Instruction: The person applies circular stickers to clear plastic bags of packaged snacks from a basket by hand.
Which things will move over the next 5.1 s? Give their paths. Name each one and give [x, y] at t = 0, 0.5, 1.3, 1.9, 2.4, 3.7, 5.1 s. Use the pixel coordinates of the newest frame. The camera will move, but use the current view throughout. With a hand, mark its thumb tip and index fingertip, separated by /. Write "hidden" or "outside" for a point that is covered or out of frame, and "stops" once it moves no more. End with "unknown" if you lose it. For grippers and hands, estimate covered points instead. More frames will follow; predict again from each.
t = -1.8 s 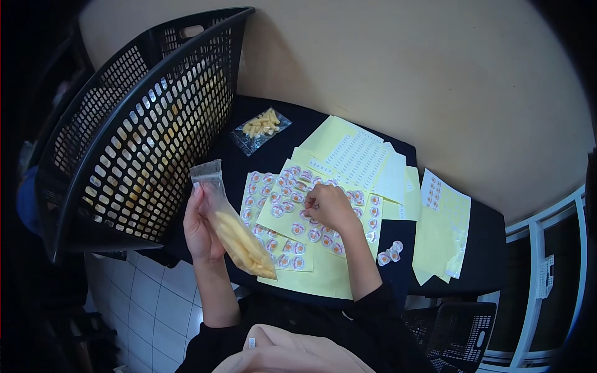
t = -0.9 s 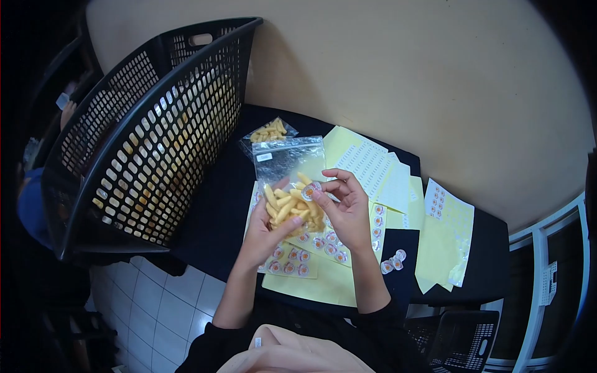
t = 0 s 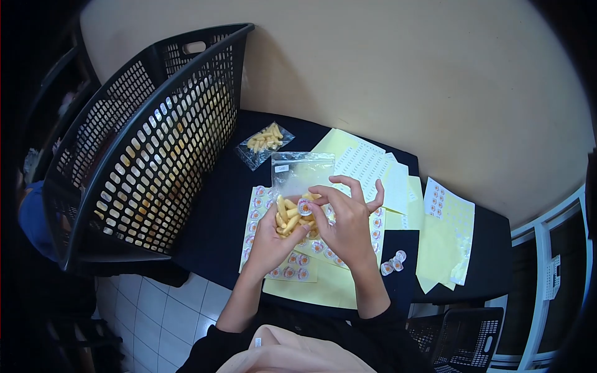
clear zip bag of yellow snack sticks: [300, 194] [316, 191] [368, 226] [364, 209] [358, 214] [227, 177] [272, 175]
round printed sticker: [305, 207] [316, 211] [380, 233] [397, 263] stops
round printed sticker: hidden hidden hidden hidden hidden [330, 204] [293, 190]
left hand: [307, 227]/[300, 200] [318, 226]/[316, 201] [359, 248]/[364, 229] [362, 222]/[363, 208] [347, 222]/[353, 212] [224, 197]/[227, 181] [266, 197]/[271, 177]
right hand: [312, 206]/[313, 194] [321, 212]/[329, 196] [388, 231]/[393, 225] [393, 267]/[400, 265] [403, 255]/[408, 251] [335, 206]/[334, 202] [305, 188]/[302, 181]

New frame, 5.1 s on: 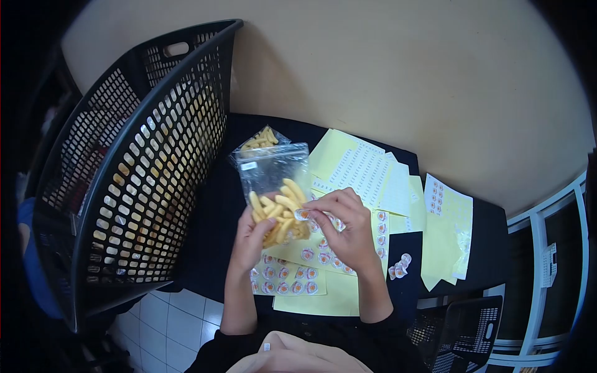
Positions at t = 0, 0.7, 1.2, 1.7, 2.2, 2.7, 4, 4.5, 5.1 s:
clear zip bag of yellow snack sticks: [275, 194] [299, 200] [305, 206] [326, 213] [298, 193] [282, 194] [247, 201] [301, 211] [316, 219]
round printed sticker: [302, 214] [305, 223] [310, 225] [391, 239] [411, 267] [402, 265] hidden hidden [402, 265]
round printed sticker: hidden hidden hidden hidden hidden hidden [366, 207] [371, 215] [323, 240]
left hand: [271, 219]/[274, 195] [305, 231]/[301, 210] [310, 243]/[305, 213] [326, 248]/[324, 215] [299, 226]/[295, 198] [284, 226]/[278, 198] [253, 234]/[246, 207] [303, 242]/[299, 212] [316, 255]/[316, 226]
right hand: [316, 212]/[312, 204] [320, 217]/[330, 189] [338, 224]/[342, 196] [403, 246]/[405, 240] [414, 269]/[416, 265] [404, 268]/[410, 265] [368, 212]/[368, 205] [376, 223]/[385, 216] [335, 252]/[328, 246]

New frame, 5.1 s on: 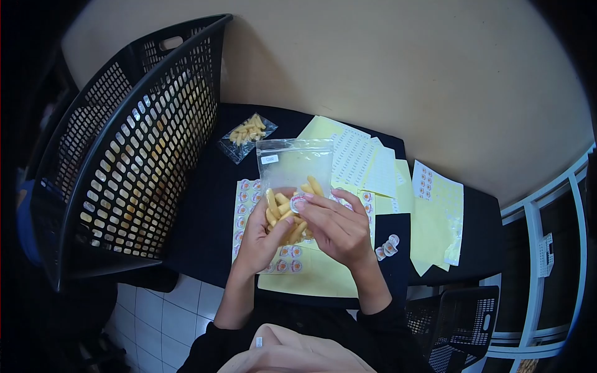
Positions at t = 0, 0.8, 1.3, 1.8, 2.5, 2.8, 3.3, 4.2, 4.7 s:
clear zip bag of yellow snack sticks: [294, 185] [289, 192] [293, 194] [305, 195] [370, 226] [314, 199] [358, 231] [356, 232] [352, 225]
round printed sticker: [299, 203] [292, 210] [296, 213] [316, 212] [404, 255] [423, 249] [387, 247] [377, 245] [370, 240]
left hand: [294, 220]/[293, 192] [288, 223]/[284, 198] [296, 223]/[289, 199] [324, 236]/[299, 188] [390, 264]/[389, 223] [346, 221]/[342, 199] [375, 252]/[379, 236] [376, 248]/[374, 237] [366, 235]/[363, 235]
right hand: [312, 216]/[304, 209] [304, 213]/[290, 193] [302, 215]/[294, 188] [345, 207]/[345, 183] [410, 251]/[412, 246] [426, 246]/[426, 245] [394, 244]/[396, 243] [383, 238]/[392, 216] [374, 232]/[387, 210]

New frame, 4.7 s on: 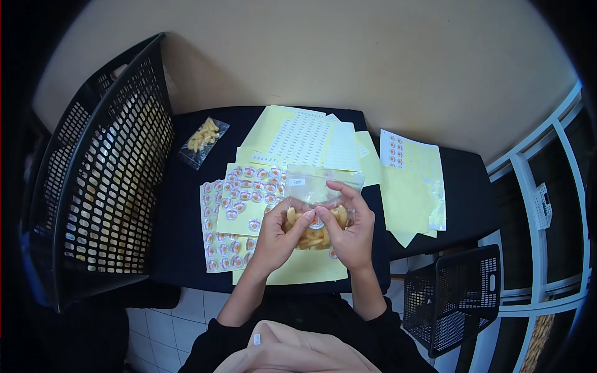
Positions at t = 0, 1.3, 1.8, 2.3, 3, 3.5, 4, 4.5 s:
clear zip bag of yellow snack sticks: [319, 207] [440, 294] [430, 287] [420, 281] [420, 281] [421, 277] [415, 276] [424, 274]
clear zip bag of yellow snack sticks: [203, 141] [202, 138] [209, 145] [300, 225] [433, 263] [441, 261] [434, 262] [441, 262]
left hand: [311, 215]/[310, 216] [183, 156]/[182, 154] [176, 136]/[180, 133] [260, 203]/[280, 178] [438, 267]/[437, 248] [445, 259]/[439, 246] [437, 261]/[430, 250] [443, 262]/[439, 252]
right hand: [319, 210]/[328, 185] [442, 299]/[443, 299] [455, 247]/[458, 243] [324, 241]/[341, 209] [478, 264]/[480, 259] [416, 283]/[413, 283] [413, 278]/[411, 284] [424, 288]/[425, 296]

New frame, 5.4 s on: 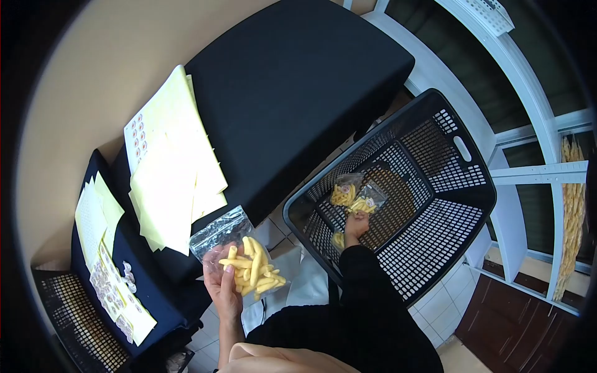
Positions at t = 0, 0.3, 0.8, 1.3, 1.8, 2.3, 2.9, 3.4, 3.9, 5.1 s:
clear zip bag of yellow snack sticks: [239, 256] [211, 278] outside outside outside [90, 365] [81, 355] [82, 358] [81, 354] [103, 359]
clear zip bag of yellow snack sticks: [368, 200] [356, 224] hidden hidden hidden hidden hidden hidden hidden hidden
left hand: [229, 266]/[217, 247] [201, 292]/[188, 266] outside outside outside [88, 359]/[82, 362] unknown
right hand: [351, 208]/[358, 210] [433, 133]/[435, 138] unknown

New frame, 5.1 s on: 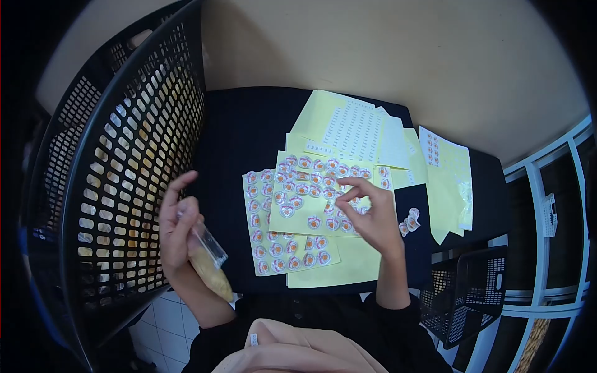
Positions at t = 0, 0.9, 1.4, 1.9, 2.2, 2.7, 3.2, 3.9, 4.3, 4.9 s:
clear zip bag of yellow snack sticks: [209, 263] [226, 262] [230, 265] [265, 219] [302, 213] [295, 207] [301, 211] [317, 223] [322, 221] [255, 174]
round printed sticker: [286, 211] [287, 207] [290, 206] [272, 263] [307, 214] [294, 224] [300, 229] [316, 242] [320, 236] [255, 189]
left hand: [196, 207]/[191, 174] [231, 204]/[238, 190] [231, 202]/[238, 187] [230, 174]/[234, 158] [286, 219]/[272, 175] [299, 234]/[276, 182] [310, 241]/[285, 187] [312, 244]/[294, 192] [313, 245]/[296, 189] [251, 182]/[243, 161]
right hand: [342, 202]/[340, 182] [292, 210]/[294, 209] [295, 210]/[298, 210] [280, 260]/[283, 255] [310, 211]/[308, 211] [308, 215]/[311, 214] [314, 223]/[317, 222] [318, 228]/[341, 191] [327, 218]/[346, 183] [327, 204]/[350, 144]

